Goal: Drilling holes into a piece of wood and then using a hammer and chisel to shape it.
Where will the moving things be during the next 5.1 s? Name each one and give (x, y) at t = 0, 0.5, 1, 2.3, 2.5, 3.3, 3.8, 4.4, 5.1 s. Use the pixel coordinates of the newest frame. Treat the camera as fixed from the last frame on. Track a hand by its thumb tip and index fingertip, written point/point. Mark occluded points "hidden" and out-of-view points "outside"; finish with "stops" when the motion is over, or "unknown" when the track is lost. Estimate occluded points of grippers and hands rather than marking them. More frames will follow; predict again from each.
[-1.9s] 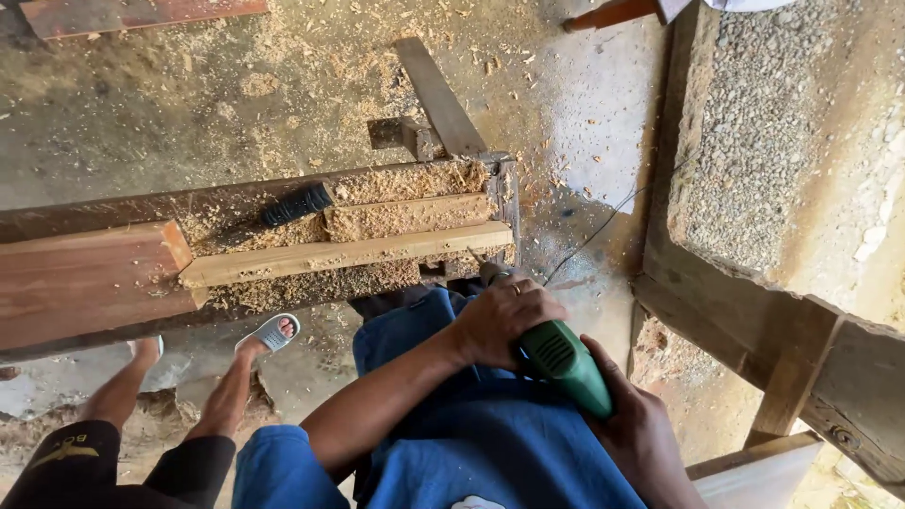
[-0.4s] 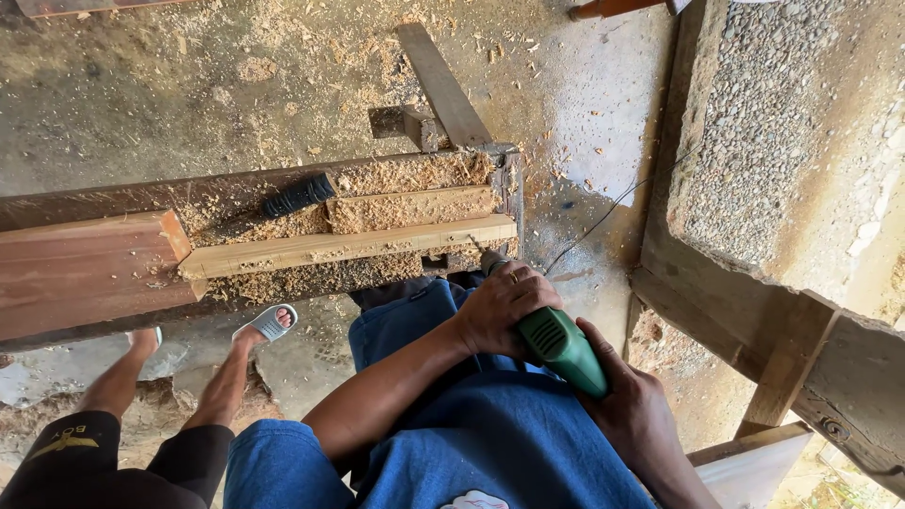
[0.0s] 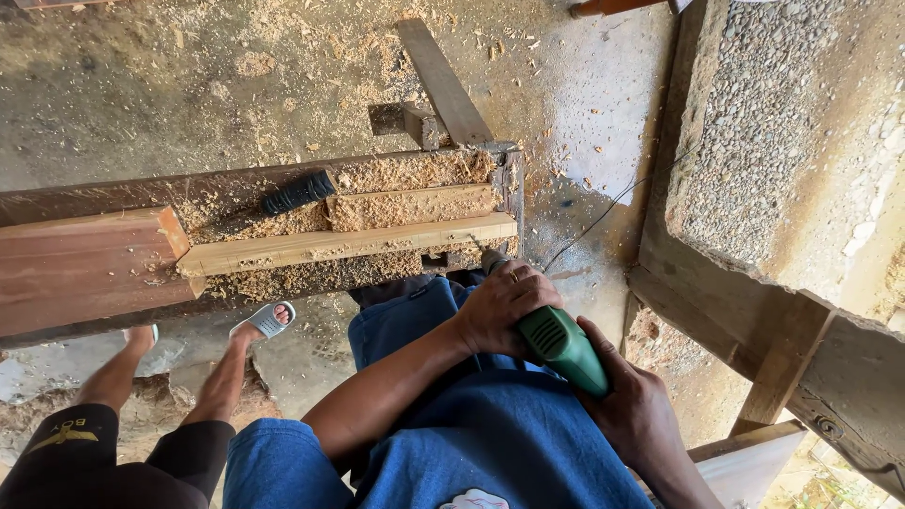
green electric drill: (549, 336) (547, 334) (546, 331) (531, 311) (532, 310) (523, 301) (561, 314) (627, 315) (549, 343)
left hand: (550, 356)/(559, 303) (549, 343)/(557, 300) (544, 331)/(554, 298) (534, 300)/(533, 277) (531, 299)/(533, 278) (422, 202)/(398, 178) (421, 204)/(400, 182) (513, 279)/(516, 261) (551, 383)/(567, 318)
right hand: (574, 384)/(583, 316) (570, 379)/(577, 310) (571, 373)/(576, 306) (553, 355)/(552, 282) (549, 353)/(550, 287) (561, 353)/(558, 287) (594, 380)/(605, 310) (643, 392)/(689, 333) (571, 392)/(591, 328)

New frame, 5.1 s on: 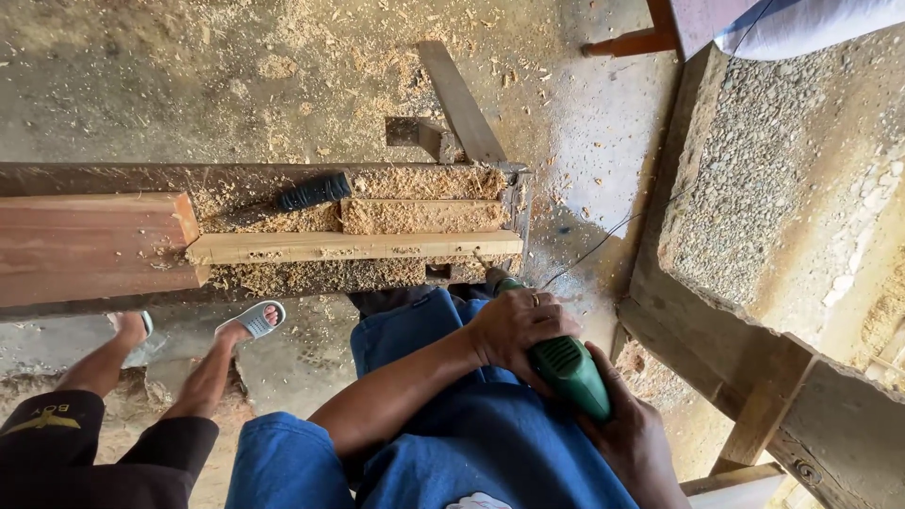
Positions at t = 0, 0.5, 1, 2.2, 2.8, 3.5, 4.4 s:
green electric drill: (554, 356) (551, 352) (552, 347) (547, 340) (543, 342) (534, 331) (523, 317)
left hand: (555, 395)/(576, 332) (553, 390)/(572, 327) (554, 385)/(570, 321) (554, 367)/(559, 309) (543, 363)/(556, 317) (537, 346)/(546, 307) (431, 207)/(405, 182)
right hand: (572, 407)/(596, 345) (568, 402)/(591, 337) (573, 398)/(591, 331) (567, 388)/(582, 316) (561, 388)/(575, 325) (551, 372)/(565, 313) (552, 381)/(557, 319)

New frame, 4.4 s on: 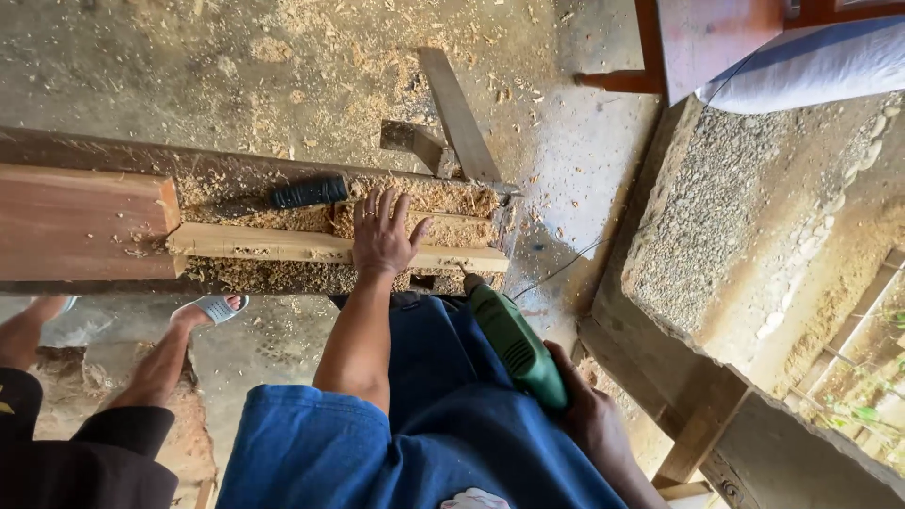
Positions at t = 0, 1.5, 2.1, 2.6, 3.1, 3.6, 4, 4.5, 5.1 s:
green electric drill: (515, 344) (533, 386) (532, 379) (532, 375) (531, 365) (520, 361) (519, 361) (519, 345) (574, 376)
left hand: (429, 223)/(405, 194) (530, 430)/(549, 369) (533, 419)/(550, 362) (533, 406)/(548, 354) (538, 399)/(545, 342) (528, 379)/(534, 335) (521, 391)/(532, 337) (426, 230)/(401, 207) (419, 225)/(396, 200)
right hand: (537, 408)/(547, 349) (546, 436)/(568, 374) (554, 426)/(568, 366) (550, 418)/(568, 358) (548, 407)/(563, 346) (538, 406)/(550, 339) (531, 404)/(544, 341) (548, 398)/(558, 339) (589, 445)/(620, 388)

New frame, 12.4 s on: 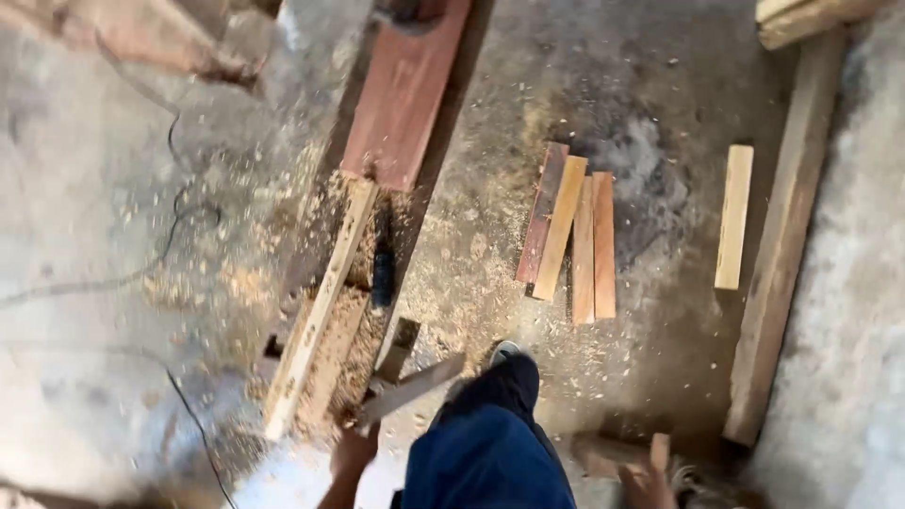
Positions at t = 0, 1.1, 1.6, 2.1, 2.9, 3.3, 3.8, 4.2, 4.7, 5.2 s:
black-handled chisel: (383, 260) (531, 179) (506, 89) outside (414, 171) (441, 243) (378, 270) (303, 380) (402, 357) (489, 296)
claw hammer: (406, 14) (406, 14) (406, 14) (406, 14) (406, 14) outside outside outside (239, 118) (225, 149)
wooden-handled chisel: hidden outside outside outside outside outside outside outside (330, 66) (258, 119)
left hand: (379, 426)/(330, 415) (425, 205)/(405, 192) (408, 260)/(384, 295) (398, 221)/(383, 270) (420, 148)/(432, 156) (442, 222)/(437, 234) (379, 283)/(346, 263) (313, 373)/(301, 386) (390, 343)/(395, 340) (474, 283)/(483, 279)
right hand: (619, 471)/(637, 455) (548, 179)/(550, 178) (522, 80)/(528, 85) outside outside outside outside outside (288, 92)/(292, 103) (248, 149)/(259, 167)

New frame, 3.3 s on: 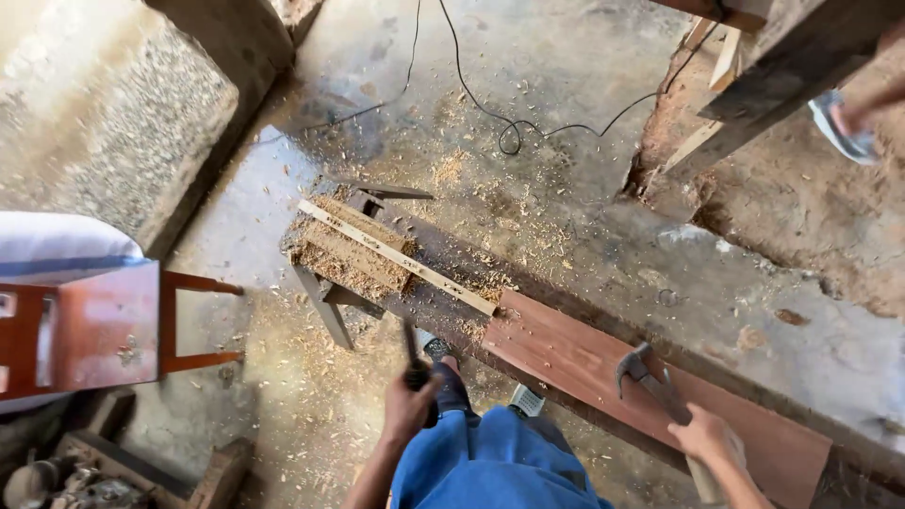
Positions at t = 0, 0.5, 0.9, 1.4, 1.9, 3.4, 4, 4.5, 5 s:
black-handled chisel: (416, 370) (417, 302) (339, 228) (344, 307) (380, 394) (437, 310) stops
claw hammer: (667, 400) (688, 432) (704, 372) (542, 245) (529, 200) (546, 229) (521, 268) (537, 268) (537, 270)
wooden-handled chisel: (699, 467) (679, 475) (672, 447) (559, 312) (547, 230) (547, 254) (525, 296) (405, 307) (420, 284)
left hand: (436, 373)/(428, 366) (409, 298)/(430, 274) (344, 235)/(337, 222) (358, 298)/(362, 301) (396, 381)/(399, 390) (454, 304)/(428, 315) (528, 308)/(521, 287) (421, 282)/(412, 288) (436, 265)/(429, 270)
right hand: (668, 424)/(681, 402) (662, 466)/(668, 462) (664, 417)/(662, 405) (538, 277)/(539, 272) (524, 219)/(515, 220) (533, 234)/(525, 238) (514, 267)/(507, 283) (522, 271)/(525, 282) (519, 273)/(523, 282)

